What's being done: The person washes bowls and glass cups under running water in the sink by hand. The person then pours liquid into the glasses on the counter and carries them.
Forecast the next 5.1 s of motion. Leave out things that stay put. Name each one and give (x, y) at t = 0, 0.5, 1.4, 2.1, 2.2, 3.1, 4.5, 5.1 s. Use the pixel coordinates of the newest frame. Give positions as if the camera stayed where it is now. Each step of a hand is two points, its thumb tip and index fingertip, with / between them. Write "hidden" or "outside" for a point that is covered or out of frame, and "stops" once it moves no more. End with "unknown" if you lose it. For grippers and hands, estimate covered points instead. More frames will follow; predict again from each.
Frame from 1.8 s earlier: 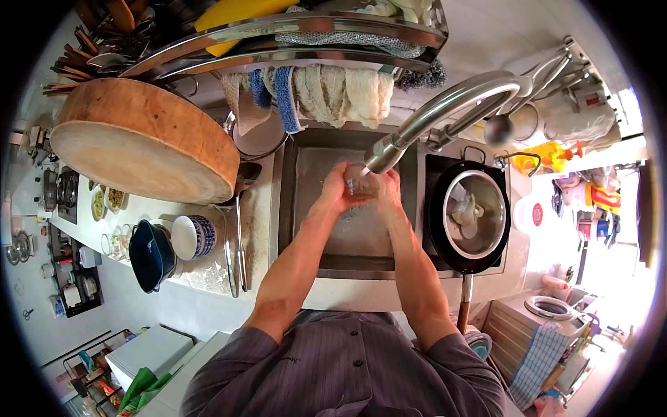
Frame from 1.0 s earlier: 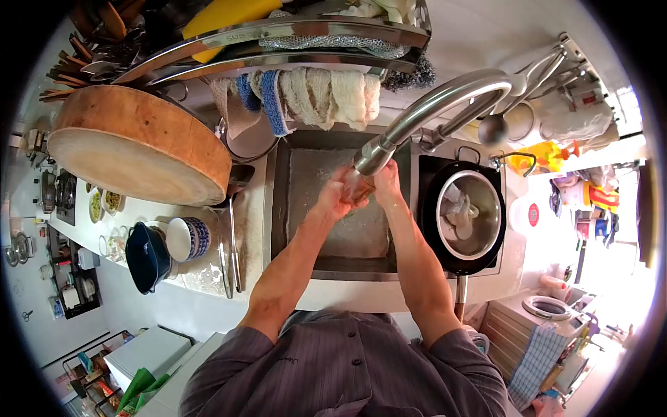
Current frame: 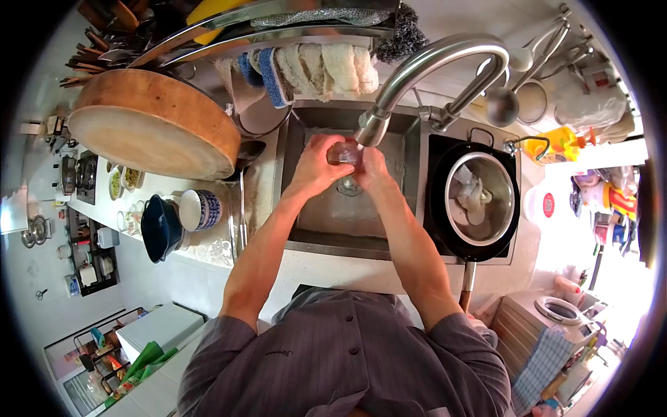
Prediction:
amber faceted glass cup: (345, 154) (324, 158) (300, 193) (204, 263) (180, 277) (121, 281) (117, 228) (122, 228)
left hand: (349, 169)/(343, 141) (333, 175)/(338, 148) (306, 205)/(305, 180) (218, 272)/(198, 260) (191, 283)/(168, 270) (112, 284)/(116, 272) (123, 224)/(129, 229) (124, 221)/(128, 223)
right hand: (357, 142)/(346, 137) (378, 130)/(373, 126) (397, 144)/(396, 127) (244, 245)/(238, 228) (199, 266)/(194, 254) (120, 280)/(123, 278) (122, 238)/(122, 234) (128, 239)/(126, 233)

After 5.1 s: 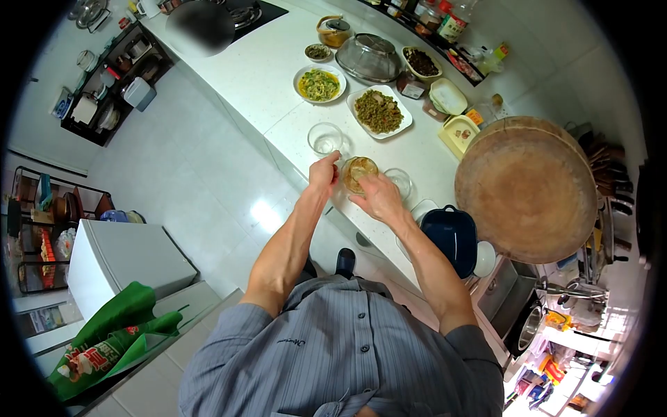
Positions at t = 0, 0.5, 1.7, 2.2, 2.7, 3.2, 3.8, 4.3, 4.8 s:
amber faceted glass cup: (360, 173) (361, 165) (359, 151) (360, 151) (360, 153) (360, 152) (361, 158) (379, 161) (478, 245)
clear glass mug: (325, 139) (323, 142) (323, 147) (323, 148) (324, 146) (325, 144) (328, 140) (355, 130) (467, 202)
clear glass mug: (396, 185) (396, 185) (396, 185) (396, 185) (396, 185) (395, 170) (391, 127) (422, 136) (519, 220)
clear glass mug: (354, 181) hidden hidden hidden (354, 159) (356, 159) (352, 159) (366, 153) (461, 217)
left hand: (338, 153)/(339, 161) (321, 156)/(323, 165) (335, 170)/(334, 169) (342, 170)/(343, 174) (341, 171)/(341, 172) (340, 167)/(340, 171) (340, 167)/(339, 172) (360, 173)/(351, 172) (454, 257)/(447, 248)
right hand: (358, 196)/(363, 186) (349, 184)/(359, 176) (348, 169)/(355, 162) (352, 175)/(361, 163) (383, 206)/(387, 206) (384, 183)/(377, 187) (383, 144)/(377, 147) (409, 152)/(401, 152) (505, 241)/(495, 232)

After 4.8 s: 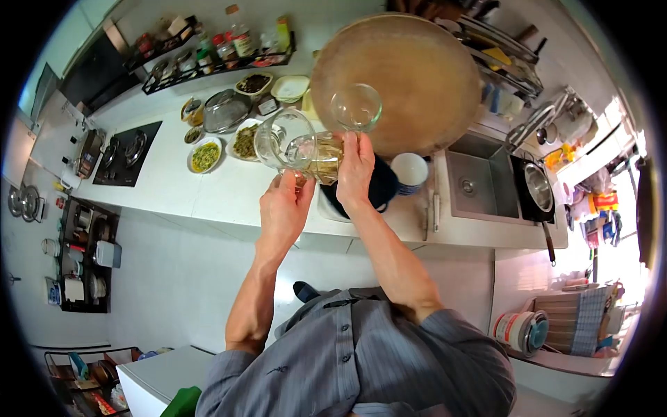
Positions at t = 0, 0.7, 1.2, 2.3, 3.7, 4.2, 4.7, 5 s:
amber faceted glass cup: (327, 157) (497, 174) hidden hidden hidden (491, 179) (492, 181) (492, 185)
clear glass mug: (283, 140) (503, 145) (521, 149) (512, 150) (512, 151) (478, 160) (473, 168) (472, 171)
clear glass mug: (355, 108) (515, 166) hidden hidden hidden (509, 165) (516, 156) (530, 147)
left hand: (310, 182)/(299, 181) (497, 177)/(493, 169) (510, 166)/(509, 161) (505, 164)/(505, 159) (505, 165)/(503, 159) (484, 182)/(480, 186) (481, 186)/(480, 190) (481, 190)/(479, 194)
right hand: (351, 134)/(341, 137) (505, 169)/(499, 167) (502, 162)/(494, 150) (494, 158)/(489, 150) (493, 160)/(487, 152) (501, 169)/(497, 170) (516, 170)/(513, 172) (530, 168)/(535, 166)

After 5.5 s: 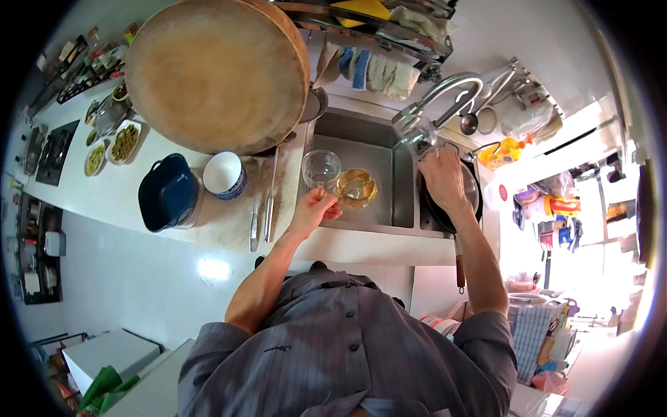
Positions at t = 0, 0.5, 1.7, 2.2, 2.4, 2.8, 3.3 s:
amber faceted glass cup: (356, 188) (312, 227) (96, 339) (58, 320) (50, 310) (33, 287) (23, 278)
clear glass mug: (321, 169) (265, 214) (93, 356) (60, 339) (52, 329) (34, 303) (23, 292)
clear glass mug: (418, 134) (349, 156) (80, 302) (49, 290) (43, 283) (29, 264) (20, 260)
left hand: (333, 196)/(331, 202) (286, 245)/(289, 248) (103, 356)/(107, 357) (63, 334)/(66, 334) (54, 323)/(56, 323) (37, 299)/(38, 300) (25, 286)/(26, 287)
right hand: (420, 166)/(428, 161) (368, 176)/(367, 190) (84, 298)/(91, 304) (50, 283)/(53, 284) (44, 276)/(46, 277) (30, 258)/(32, 260) (20, 254)/(21, 254)

